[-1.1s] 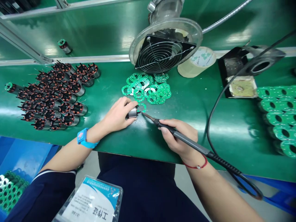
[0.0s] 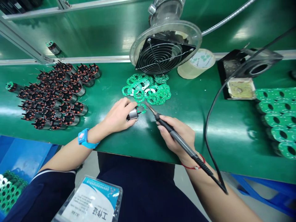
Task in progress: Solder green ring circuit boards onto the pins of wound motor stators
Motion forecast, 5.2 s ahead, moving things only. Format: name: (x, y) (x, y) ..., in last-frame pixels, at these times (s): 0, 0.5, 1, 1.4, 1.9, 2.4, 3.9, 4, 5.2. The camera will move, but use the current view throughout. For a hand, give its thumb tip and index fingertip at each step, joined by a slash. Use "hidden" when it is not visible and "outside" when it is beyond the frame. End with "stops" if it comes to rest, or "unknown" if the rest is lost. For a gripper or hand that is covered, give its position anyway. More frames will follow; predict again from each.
soldering iron: (177, 137) (168, 124) (158, 126) (158, 128) (147, 116) (150, 118) (151, 117) (154, 116) hidden
wound motor stator: (132, 114) (134, 116) (137, 119) (139, 120) (137, 114) (137, 112) (136, 114) (140, 114) (140, 116)
green ring circuit board: (142, 109) (150, 114) (147, 119) (149, 125) (142, 113) stops
left hand: (135, 118)/(137, 108) (140, 124)/(138, 109) (138, 124)/(141, 115) (134, 120)/(140, 115) (134, 119)/(138, 111) (136, 115)/(140, 108) (134, 119)/(136, 112) (130, 115)/(130, 117) (134, 111)/(133, 113)
right hand: (158, 126)/(157, 117) (152, 117)/(156, 107) (143, 122)/(147, 108) (145, 131)/(147, 115) (144, 115)/(140, 105) (140, 116)/(142, 103) (142, 118)/(138, 105) (139, 117)/(139, 105) unknown

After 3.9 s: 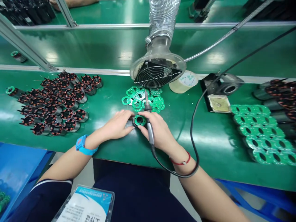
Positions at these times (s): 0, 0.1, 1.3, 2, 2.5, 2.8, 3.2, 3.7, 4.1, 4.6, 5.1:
soldering iron: (149, 125) (151, 124) hidden (158, 124) (148, 126) (146, 125) (151, 128) (152, 129) (154, 123) (151, 124) (161, 129)
wound motor stator: (135, 122) (139, 122) (139, 124) (139, 124) (140, 124) (140, 124) (143, 125) (143, 124) (143, 121) (138, 123) (139, 123)
green ring circuit board: (140, 120) (141, 120) (141, 122) (141, 122) (142, 122) (142, 122) (145, 122) (146, 121) (146, 119) (141, 121) (142, 121)
left hand: (133, 127)/(135, 120) (129, 123)/(130, 125) (134, 119)/(132, 121) (133, 119)/(131, 121) (136, 126)/(141, 120) (136, 126)/(140, 121) (139, 125)/(140, 123) (140, 126)/(141, 122) (141, 126)/(145, 115) (137, 119)/(136, 120) (135, 118)/(134, 120)

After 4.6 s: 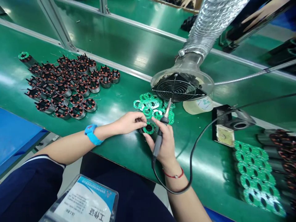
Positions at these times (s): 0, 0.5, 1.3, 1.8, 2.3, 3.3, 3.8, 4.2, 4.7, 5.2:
soldering iron: (160, 134) (170, 143) (185, 148) (166, 133) (160, 135) (188, 156) (189, 154) (177, 142) (166, 138) (151, 136)
wound motor stator: (146, 129) (147, 129) (147, 129) (148, 127) (145, 129) (145, 129) (146, 129) (146, 129) (148, 129) (160, 128)
green ring circuit board: (148, 128) (149, 127) (150, 127) (153, 126) (149, 128) (149, 127) (150, 127) (150, 127) (150, 128) (164, 127)
left hand: (146, 125)/(144, 125) (144, 123)/(142, 125) (142, 124)/(141, 124) (145, 130)/(143, 128) (146, 125)/(146, 128) (142, 124)/(142, 126) (142, 124)/(140, 127) (142, 124)/(140, 127) (147, 137)/(150, 123) (140, 127)/(148, 119)
right hand: (145, 133)/(154, 121) (158, 134)/(161, 123) (171, 140)/(174, 130) (149, 133)/(160, 118) (145, 135)/(155, 120) (174, 146)/(171, 137) (174, 145)/(169, 138) (165, 135)/(172, 124) (152, 132)/(160, 123) (144, 130)/(151, 118)

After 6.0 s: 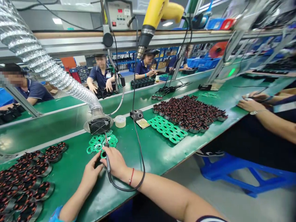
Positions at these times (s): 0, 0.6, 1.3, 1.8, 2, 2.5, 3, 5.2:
soldering iron: (108, 159) (113, 149) (127, 134) (130, 132) (131, 132) (131, 133) (130, 134) (119, 149)
wound motor stator: (102, 158) (103, 170) (83, 123) (82, 118) (46, 144) stops
green ring circuit board: (104, 155) (105, 165) (82, 121) (82, 116) (44, 141) stops
left hand: (104, 163)/(102, 151) (106, 164)/(99, 148) (85, 130)/(80, 125) (86, 121)/(83, 120) (87, 124)/(84, 123) (84, 126)/(79, 124) (95, 127)/(89, 130) (66, 162)/(64, 157)
right hand: (102, 160)/(102, 149) (108, 149)/(105, 140) (121, 132)/(118, 129) (125, 131)/(122, 127) (125, 132)/(123, 127) (124, 132)/(123, 129) (124, 132)/(122, 128) (117, 148)/(115, 149)

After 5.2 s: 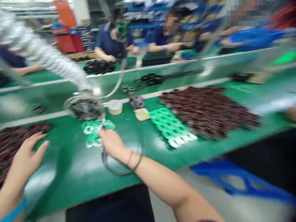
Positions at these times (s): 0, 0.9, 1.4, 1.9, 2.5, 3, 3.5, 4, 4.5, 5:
soldering iron: (104, 139) (112, 137) (105, 144) (113, 152) (138, 163) (140, 163) (139, 167) (140, 167) (138, 166) (132, 166)
wound motor stator: hidden (77, 163) (81, 157) (91, 158) (99, 154) (100, 154) stops
green ring circuit board: hidden hidden (101, 140) (109, 149) (111, 150) stops
left hand: (39, 146)/(40, 139) (73, 171)/(75, 167) (86, 162)/(84, 150) (92, 165)/(98, 150) (101, 161)/(103, 149) (101, 159)/(103, 148) (100, 158)/(104, 149) (99, 158)/(105, 149) stops
right hand: (101, 139)/(100, 138) (105, 140)/(104, 131) (103, 145)/(97, 139) (110, 153)/(104, 144) (125, 159)/(124, 157) (125, 159)/(124, 156) (123, 161)/(122, 159) (124, 161)/(122, 158) (123, 160)/(122, 158) (121, 160)/(120, 152)

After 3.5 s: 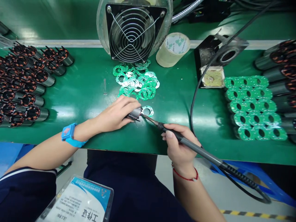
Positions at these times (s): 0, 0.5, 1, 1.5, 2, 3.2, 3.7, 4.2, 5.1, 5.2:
soldering iron: (194, 147) (196, 148) (194, 147) (182, 142) (157, 128) (141, 124) (151, 120) (150, 117) (152, 119) (153, 115)
wound motor stator: (134, 113) (135, 114) (135, 113) (135, 114) (134, 113) (130, 115) (128, 111) (128, 113) (133, 113) (135, 112)
green ring circuit board: (148, 112) (148, 112) (148, 112) (148, 112) (147, 110) hidden (144, 113) (140, 110) (145, 111) (145, 110)
left hand: (134, 117)/(141, 109) (130, 117)/(143, 109) (131, 116)/(143, 109) (130, 114)/(141, 110) (128, 114)/(138, 109) (123, 118)/(129, 109) (132, 114)/(130, 110) (130, 115)/(129, 113) (134, 118)/(130, 115) (128, 116)/(128, 117)
right hand: (165, 131)/(163, 127) (166, 131)/(164, 127) (166, 130)/(163, 126) (163, 129)/(166, 119) (148, 122)/(147, 111) (126, 123)/(133, 105) (134, 123)/(146, 100) (135, 116)/(146, 95) (140, 113)/(146, 99) (139, 115)/(147, 96)

